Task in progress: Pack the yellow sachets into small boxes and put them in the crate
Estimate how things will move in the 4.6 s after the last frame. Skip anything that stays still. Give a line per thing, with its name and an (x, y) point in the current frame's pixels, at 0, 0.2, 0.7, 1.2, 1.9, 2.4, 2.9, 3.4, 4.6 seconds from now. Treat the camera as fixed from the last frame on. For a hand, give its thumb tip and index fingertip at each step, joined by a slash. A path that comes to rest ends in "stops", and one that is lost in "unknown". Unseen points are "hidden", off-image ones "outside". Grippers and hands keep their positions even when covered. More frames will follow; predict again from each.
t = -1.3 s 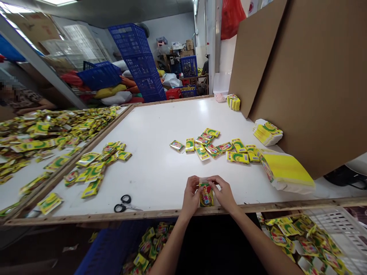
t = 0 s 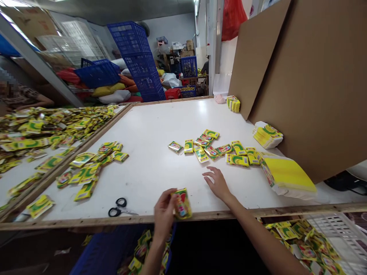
small yellow printed box: (182, 204) (146, 238) hidden hidden hidden hidden hidden hidden hidden
small yellow printed box: (201, 154) (201, 154) (210, 197) (207, 198) (208, 198) (197, 200) hidden hidden hidden
small yellow printed box: (175, 147) (175, 147) (175, 147) (175, 147) (175, 147) (175, 147) (175, 147) (179, 155) (197, 184)
small yellow printed box: (189, 147) (189, 147) (189, 147) (189, 147) (189, 147) (189, 147) (186, 146) (202, 156) (202, 156)
left hand: (177, 196)/(177, 192) (146, 210)/(143, 201) (208, 193)/(204, 182) (206, 193)/(203, 181) (206, 187)/(206, 187) (189, 194)/(191, 192) (161, 182)/(162, 175) (184, 157)/(182, 155) (198, 186)/(196, 176)
right hand: (206, 176)/(202, 175) (205, 167)/(200, 162) (212, 183)/(209, 179) (211, 186)/(209, 184) (210, 185)/(208, 187) (211, 187)/(207, 185) (179, 159)/(181, 155) (201, 173)/(200, 172) (206, 183)/(205, 184)

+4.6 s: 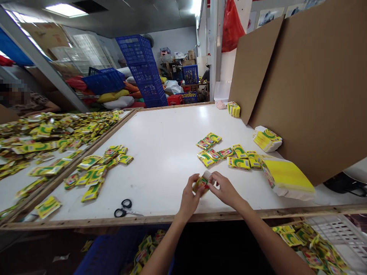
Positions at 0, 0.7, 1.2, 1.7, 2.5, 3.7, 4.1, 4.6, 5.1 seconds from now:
small yellow printed box: (202, 183) (209, 198) (208, 199) (174, 211) hidden hidden hidden hidden hidden
small yellow printed box: (206, 159) (206, 159) (206, 159) (206, 159) (199, 171) (210, 198) (211, 199) (206, 201) hidden
small yellow printed box: (239, 163) (239, 163) (239, 163) (239, 163) (239, 163) (239, 163) (239, 163) (239, 163) (220, 171)
left hand: (203, 187)/(200, 177) (207, 192)/(208, 185) (205, 189)/(206, 189) (174, 198)/(175, 195) (196, 180)/(191, 175) (207, 187)/(208, 186) (207, 187)/(208, 188) (203, 194)/(204, 191) (180, 197)/(178, 189)
right hand: (210, 183)/(209, 184) (212, 188)/(209, 186) (209, 187)/(207, 188) (208, 171)/(208, 169) (202, 175)/(204, 173) (210, 186)/(209, 187) (211, 187)/(209, 188) (217, 183)/(215, 182) (216, 175)/(217, 166)

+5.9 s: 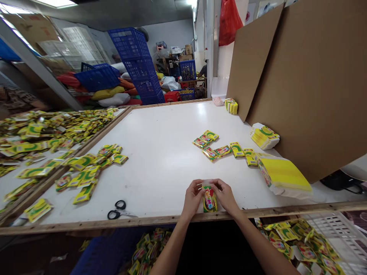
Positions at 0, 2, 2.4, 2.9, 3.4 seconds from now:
small yellow printed box: (210, 154) (209, 166) (215, 178) (211, 193) (213, 198)
right hand: (211, 185)/(209, 184) (210, 174)/(212, 165) (208, 184)/(214, 173) (212, 192)/(214, 180) (215, 189)/(210, 187)

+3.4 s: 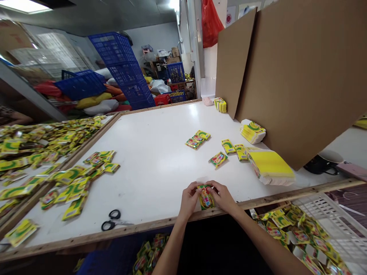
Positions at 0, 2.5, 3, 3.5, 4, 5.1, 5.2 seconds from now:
small yellow printed box: (206, 196) (149, 211) (147, 209) hidden hidden hidden hidden
small yellow printed box: (218, 159) (213, 170) (214, 172) (202, 181) (202, 197) stops
left hand: (203, 189)/(204, 186) (160, 200)/(157, 185) (151, 204)/(138, 197) (156, 211)/(150, 203) (200, 189)/(200, 186) (201, 188)/(201, 187) (201, 190)/(202, 188)
right hand: (209, 188)/(204, 186) (208, 175)/(214, 164) (214, 169)/(215, 163) (206, 179)/(210, 170) (202, 185)/(202, 187) (205, 186)/(203, 187) (205, 188)/(203, 188)

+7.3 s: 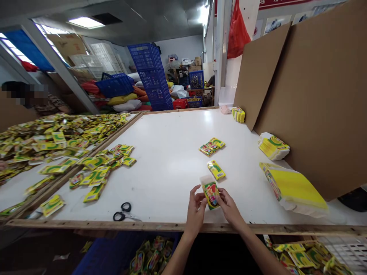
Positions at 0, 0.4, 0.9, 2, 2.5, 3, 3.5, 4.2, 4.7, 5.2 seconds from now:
small yellow printed box: (211, 193) (214, 206) (214, 207) (216, 205) (174, 218) hidden hidden hidden hidden hidden
small yellow printed box: (216, 170) (216, 170) (216, 170) (216, 170) (216, 170) (210, 172) (211, 196) (212, 206) stops
left hand: (207, 197)/(201, 186) (213, 206)/(210, 194) (213, 199)/(212, 193) (213, 194)/(213, 194) (167, 211)/(168, 208) unknown
right hand: (214, 195)/(212, 192) (218, 199)/(216, 193) (216, 194)/(214, 194) (217, 192)/(217, 195) (221, 182)/(221, 178) (211, 179)/(213, 171) (217, 195)/(216, 190) (215, 193)/(213, 191) (214, 192)/(213, 193) (214, 191)/(214, 195)

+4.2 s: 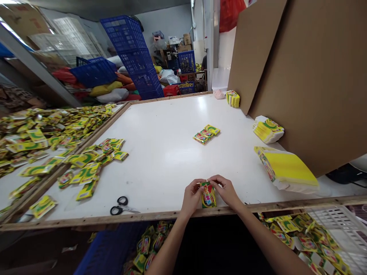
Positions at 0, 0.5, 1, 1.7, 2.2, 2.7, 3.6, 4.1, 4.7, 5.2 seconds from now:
small yellow printed box: (212, 130) (212, 130) (212, 130) (212, 130) (212, 130) (212, 130) (203, 146) (206, 183) (216, 194) (216, 195)
small yellow printed box: (206, 134) (206, 134) (206, 134) (206, 134) (204, 134) (202, 148) (186, 173) stops
small yellow printed box: (201, 138) (201, 138) (201, 138) (201, 138) (199, 138) (197, 155) (177, 182) stops
left hand: (206, 187)/(205, 180) (205, 182)/(205, 182) (205, 183)/(205, 183) (205, 189)/(208, 188) unknown
right hand: (211, 182)/(208, 180) (209, 181)/(209, 182) (210, 180)/(210, 184) (211, 189)/(209, 190) (199, 144)/(201, 137) (200, 159)/(201, 149) (205, 149)/(205, 146) (213, 183)/(212, 175) (218, 182)/(216, 175) (216, 183)/(215, 183)

